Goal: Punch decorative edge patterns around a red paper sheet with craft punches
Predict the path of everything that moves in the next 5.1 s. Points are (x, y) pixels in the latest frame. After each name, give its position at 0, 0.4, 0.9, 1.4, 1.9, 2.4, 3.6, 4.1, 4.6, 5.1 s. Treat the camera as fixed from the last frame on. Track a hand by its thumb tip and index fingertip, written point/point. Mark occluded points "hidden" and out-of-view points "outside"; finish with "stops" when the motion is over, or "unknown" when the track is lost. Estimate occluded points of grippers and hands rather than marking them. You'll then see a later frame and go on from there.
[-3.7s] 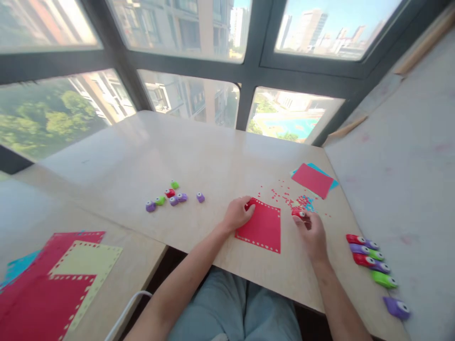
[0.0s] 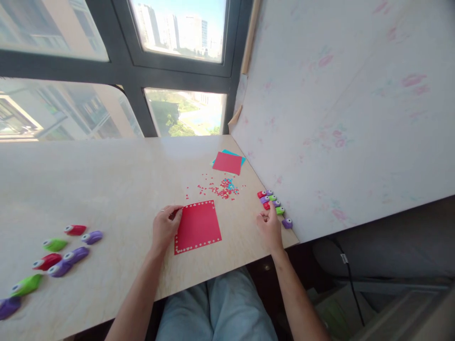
red craft punch: (267, 206) (268, 207) (249, 212) (227, 201) (224, 202) (222, 203) (221, 203) (220, 204) (227, 202) (256, 206)
right hand: (260, 215)/(269, 200) (262, 209)/(267, 200) (251, 209)/(248, 205) (228, 204)/(224, 198) (227, 205)/(221, 201) (224, 205)/(219, 202) (223, 205)/(220, 201) (222, 205)/(219, 200) (228, 205)/(225, 199) (255, 208)/(256, 203)

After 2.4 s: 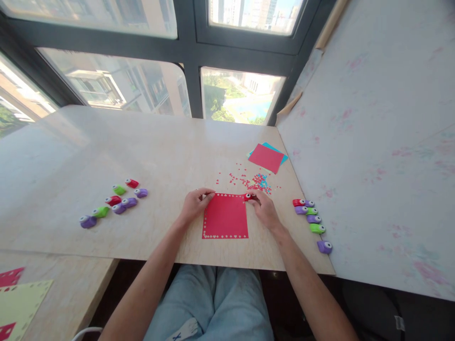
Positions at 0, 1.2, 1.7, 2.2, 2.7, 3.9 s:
red craft punch: (250, 197) (248, 197) (247, 197) (256, 197) (288, 212) (293, 208)
right hand: (251, 200)/(247, 195) (250, 200)/(248, 195) (249, 199)/(247, 194) (255, 201)/(254, 194) (286, 214)/(289, 209) (292, 210)/(304, 203)

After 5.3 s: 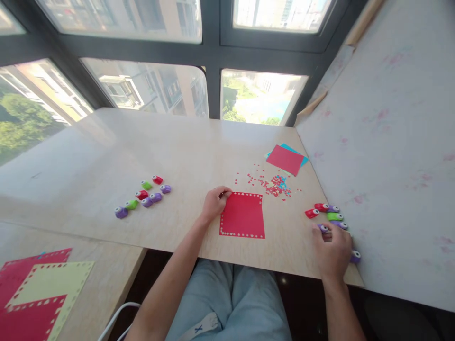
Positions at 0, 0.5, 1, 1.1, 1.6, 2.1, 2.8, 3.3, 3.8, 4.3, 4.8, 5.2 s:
purple craft punch: (323, 229) (301, 221) (271, 202) (269, 201) (267, 202) (265, 200) stops
right hand: (318, 225)/(321, 223) (300, 226)/(302, 215) (274, 206)/(268, 198) (273, 205)/(268, 198) (270, 205)/(265, 199) (269, 202)/(263, 196) stops

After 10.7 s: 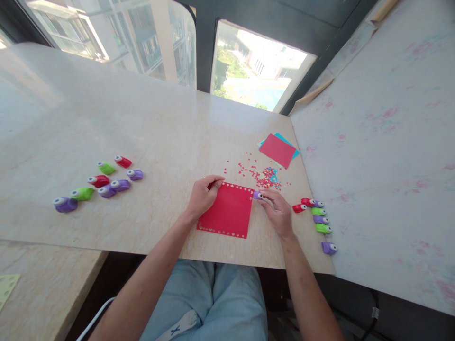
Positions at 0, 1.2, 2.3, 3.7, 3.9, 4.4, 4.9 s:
right hand: (260, 200)/(260, 194) (254, 202)/(250, 193) (255, 202)/(250, 192) (265, 192)/(266, 197) (260, 192)/(265, 198) (252, 194)/(262, 201) (250, 195)/(261, 201)

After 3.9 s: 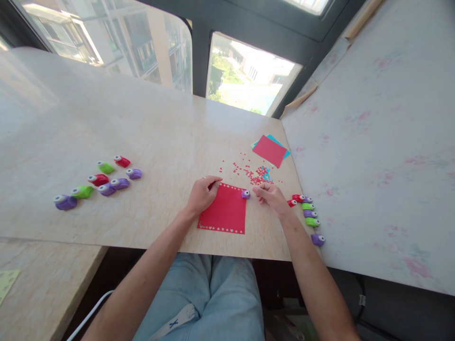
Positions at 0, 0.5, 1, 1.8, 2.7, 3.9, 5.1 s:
purple craft punch: (245, 194) (246, 194) (245, 194) (246, 194) (253, 193) (255, 185) (135, 168)
red paper sheet with punched edges: (223, 208) (224, 209) (224, 208) (219, 206) (219, 208) (220, 211) (229, 228)
left hand: (218, 183)/(223, 181) (218, 183)/(224, 182) (218, 183)/(223, 182) (210, 182)/(216, 181) (211, 182)/(215, 181) (212, 186)/(219, 185) (219, 196)/(223, 192)
right hand: (254, 189)/(259, 194) (246, 191)/(256, 197) (244, 191)/(255, 197) (242, 199)/(243, 191) (252, 197)/(250, 186) (250, 187)/(253, 182) (165, 174)/(164, 165)

